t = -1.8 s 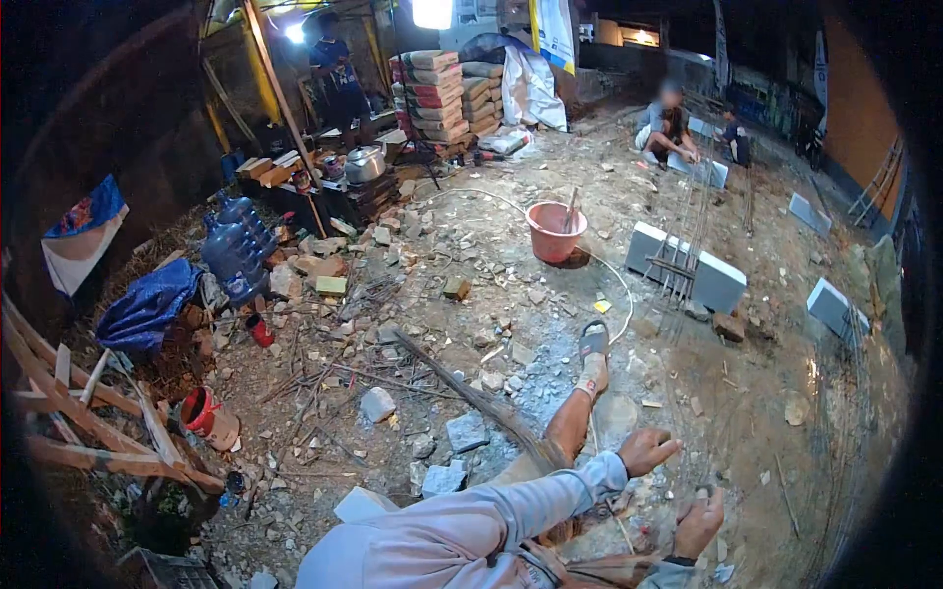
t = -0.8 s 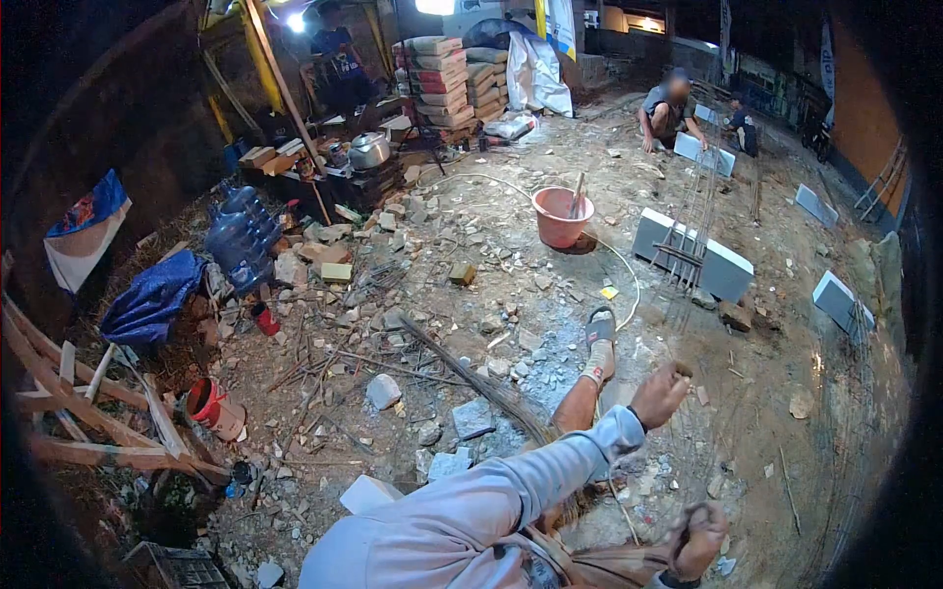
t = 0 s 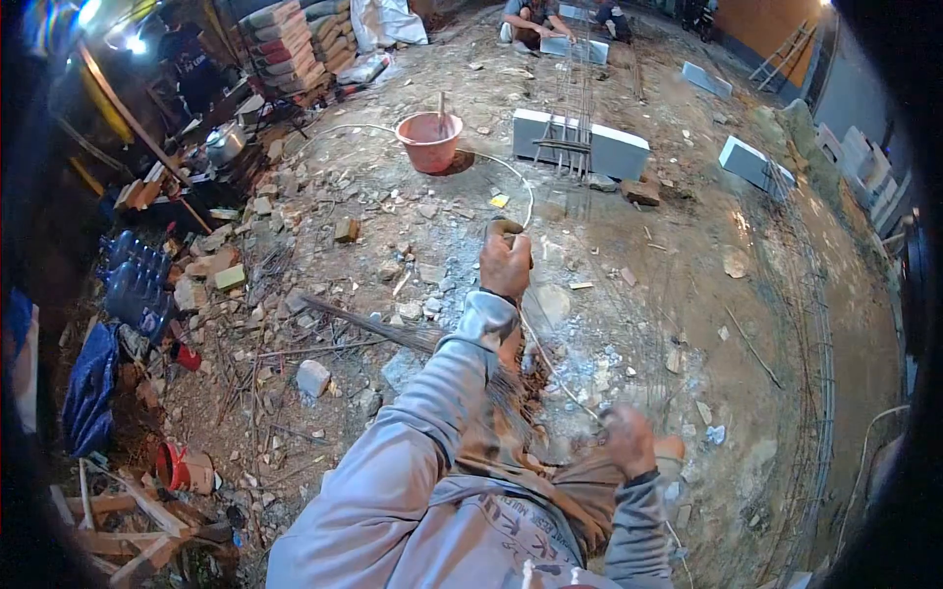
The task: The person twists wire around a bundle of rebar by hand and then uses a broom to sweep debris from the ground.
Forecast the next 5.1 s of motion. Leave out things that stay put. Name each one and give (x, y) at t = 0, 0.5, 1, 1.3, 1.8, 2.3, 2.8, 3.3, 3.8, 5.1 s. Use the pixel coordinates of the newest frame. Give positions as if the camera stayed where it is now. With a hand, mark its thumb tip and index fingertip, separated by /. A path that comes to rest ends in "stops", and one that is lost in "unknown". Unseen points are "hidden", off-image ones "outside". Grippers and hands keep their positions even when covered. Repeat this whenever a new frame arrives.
thin tie wire strand: (560, 324) (547, 322) (553, 311) hidden hidden hidden (548, 320) (560, 318) (544, 342) (503, 324)
short brown wooden grip: (507, 227) (477, 228) (440, 217) (417, 212) (413, 202) (394, 208) (393, 214) (378, 215) (365, 214) (329, 223)
short dark rod grip: (609, 418) (615, 411) (656, 403) hidden hidden hidden hidden (685, 430) hidden (672, 456)
left hand: (526, 237)/(520, 233) (487, 236)/(484, 231) (455, 224)/(453, 222) (431, 220)/(433, 210) (426, 211)/(423, 206) (407, 214)/(403, 212) (408, 215)/(403, 216) (389, 214)/(386, 215) (381, 214)/(379, 213) (340, 222)/(336, 224)
right hand: (613, 419)/(613, 410) (611, 419)/(613, 414) (645, 424)/(640, 415) (590, 491)/(583, 480) (575, 514)/(577, 506) (593, 494)/(593, 489) (632, 463)/(631, 452) (677, 445)/(672, 441) (649, 499)/(640, 492) (676, 464)/(669, 458)

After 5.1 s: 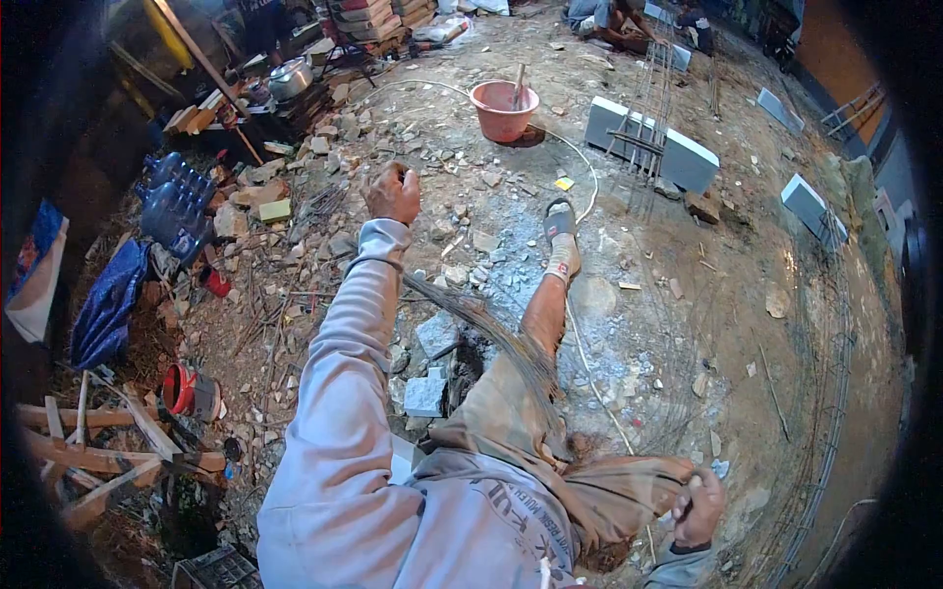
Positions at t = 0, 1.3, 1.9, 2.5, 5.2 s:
short brown wooden grip: (398, 169) hidden hidden (257, 236) hidden
left hand: (411, 170)/(406, 172) (353, 174)/(348, 173) (309, 199)/(301, 200) (266, 231)/(263, 233) unknown
right hand: (692, 489)/(688, 481) (642, 542)/(638, 531) (622, 527)/(617, 507) (633, 490)/(639, 486) unknown

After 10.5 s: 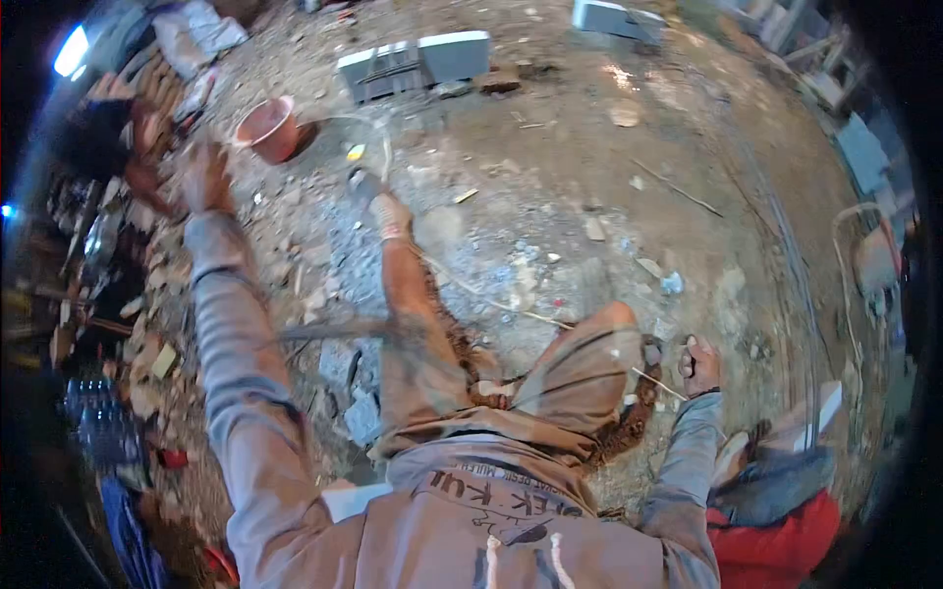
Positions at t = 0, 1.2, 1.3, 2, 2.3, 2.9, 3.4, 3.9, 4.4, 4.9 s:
thin tie wire strand: hidden (432, 276) (435, 276) (452, 278) (458, 256) (453, 244) (457, 250) (463, 262) (463, 256) (463, 272)
short brown wooden grip: hidden hidden hidden (428, 277) (441, 261) (441, 253) (446, 259) (446, 262) (449, 259) (450, 269)
short dark rod grip: (690, 343) (441, 284) (444, 287) (472, 282) (471, 254) hidden hidden hidden hidden hidden
left hand: (222, 161)/(216, 147) (417, 272)/(418, 261) (418, 270)/(420, 261) (430, 275)/(431, 269) (445, 261)/(443, 258) (447, 252)/(445, 249) (448, 256)/(447, 257) (454, 263)/(452, 262) (458, 265)/(456, 266) (459, 276)/(454, 268)
right hand: (691, 341)/(687, 338) (441, 274)/(444, 293) (443, 278)/(447, 296) (482, 285)/(479, 281) (477, 260)/(477, 255) (472, 245)/(463, 236) (471, 249)/(471, 244) (470, 265)/(468, 255) (468, 264)/(464, 252) (471, 276)/(470, 271)

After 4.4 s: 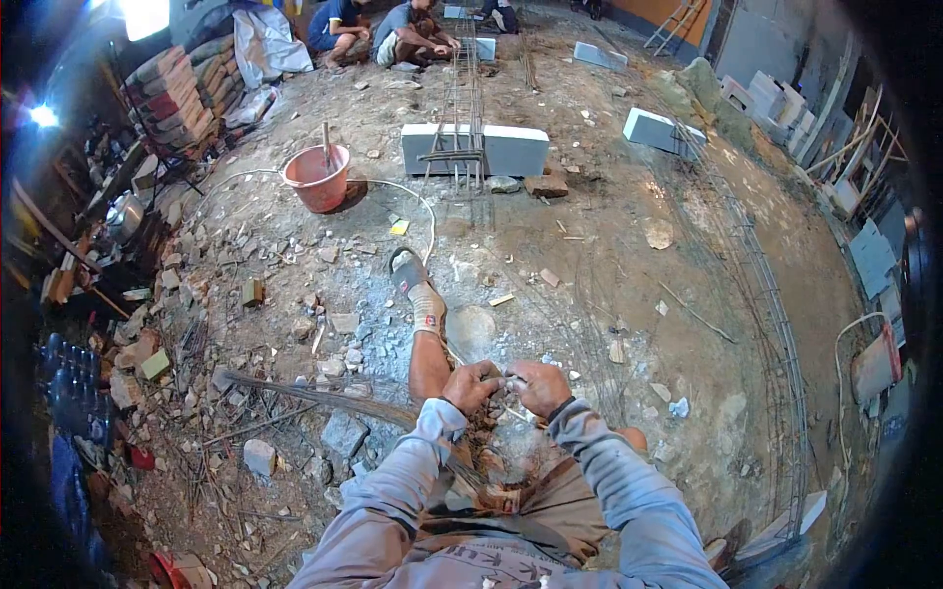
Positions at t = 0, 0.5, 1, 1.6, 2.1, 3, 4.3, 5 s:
thin tie wire strand: (507, 375) (502, 389) (499, 387) (493, 386) (491, 387) (487, 387) (709, 378) (507, 319)
short brown wooden grip: (491, 374) (489, 383) (482, 391) (483, 394) (481, 394) (482, 396) (517, 356) (411, 278)
left hand: (499, 382)/(496, 381) (498, 392)/(493, 382) (489, 392)/(489, 387) (491, 392)/(490, 387) (491, 389)/(488, 382) (488, 390)/(486, 385) (523, 371)/(520, 357) (435, 301)/(420, 269)
right hand: (513, 386)/(510, 373) (511, 395)/(511, 391) (503, 389)/(503, 382) (503, 396)/(502, 386) (501, 393)/(504, 388) (497, 393)/(497, 387) (884, 386)/(885, 383) (600, 365)/(599, 352)

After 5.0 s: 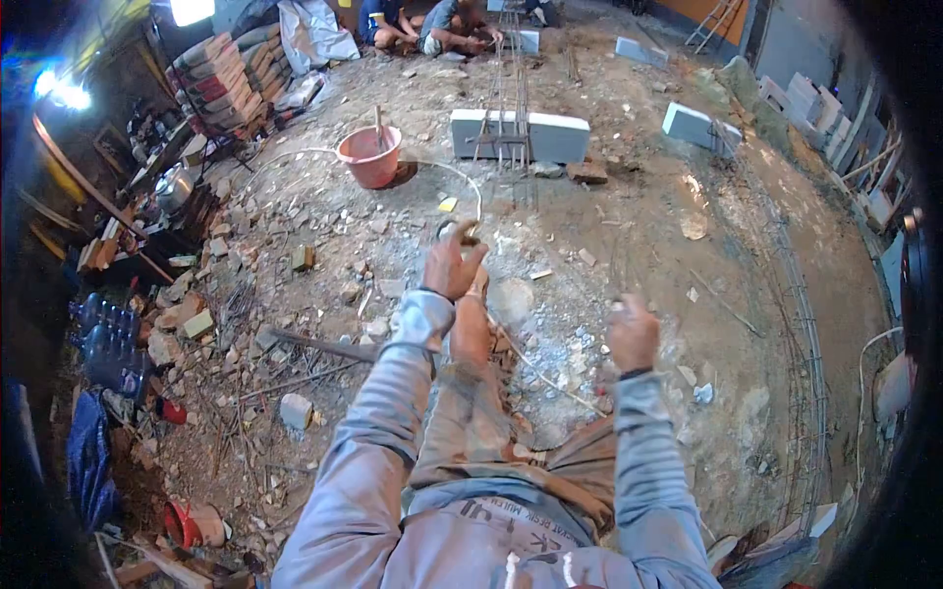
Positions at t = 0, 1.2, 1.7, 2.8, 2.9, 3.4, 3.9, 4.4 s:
thin tie wire strand: (545, 265) (552, 316) (552, 327) (543, 355) (543, 354) (549, 350) (568, 354) (563, 349)
short brown wooden grip: (464, 227) (521, 306) (529, 312) hidden hidden hidden (544, 340) (540, 336)
short dark rod grip: (617, 306) (563, 326) (563, 340) (544, 371) (545, 372) (553, 364) (572, 365) (572, 356)
left hand: (484, 247)/(472, 220) (541, 302)/(537, 320) (549, 314)/(539, 326) (544, 330)/(528, 345) (545, 331)/(528, 345) (546, 329)/(535, 335) (563, 349)/(551, 353) (559, 345)/(551, 357)
right hand: (626, 313)/(624, 301) (568, 335)/(561, 328) (559, 347)/(555, 346) (554, 374)/(554, 363) (553, 375)/(552, 365) (554, 363)/(551, 358) (580, 358)/(570, 360) (569, 357)/(567, 360)

